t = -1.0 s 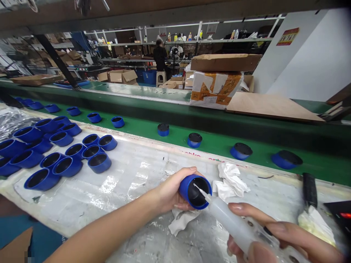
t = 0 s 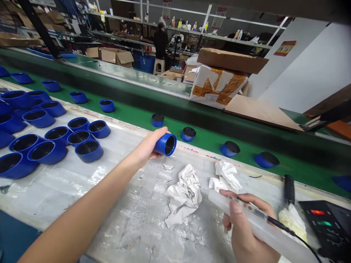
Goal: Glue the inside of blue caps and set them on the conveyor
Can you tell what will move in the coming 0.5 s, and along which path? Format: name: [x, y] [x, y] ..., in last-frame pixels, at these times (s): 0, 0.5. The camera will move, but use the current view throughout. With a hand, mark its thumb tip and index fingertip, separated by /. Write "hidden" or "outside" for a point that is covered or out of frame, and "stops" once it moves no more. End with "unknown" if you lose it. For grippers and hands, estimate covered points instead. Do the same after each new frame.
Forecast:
blue cap with black inside: [166, 144] [174, 152]
translucent white glue dispenser: [259, 223] [270, 218]
left hand: [173, 128]/[168, 135] [178, 134]/[177, 150]
right hand: [231, 194]/[239, 201] [242, 190]/[245, 197]

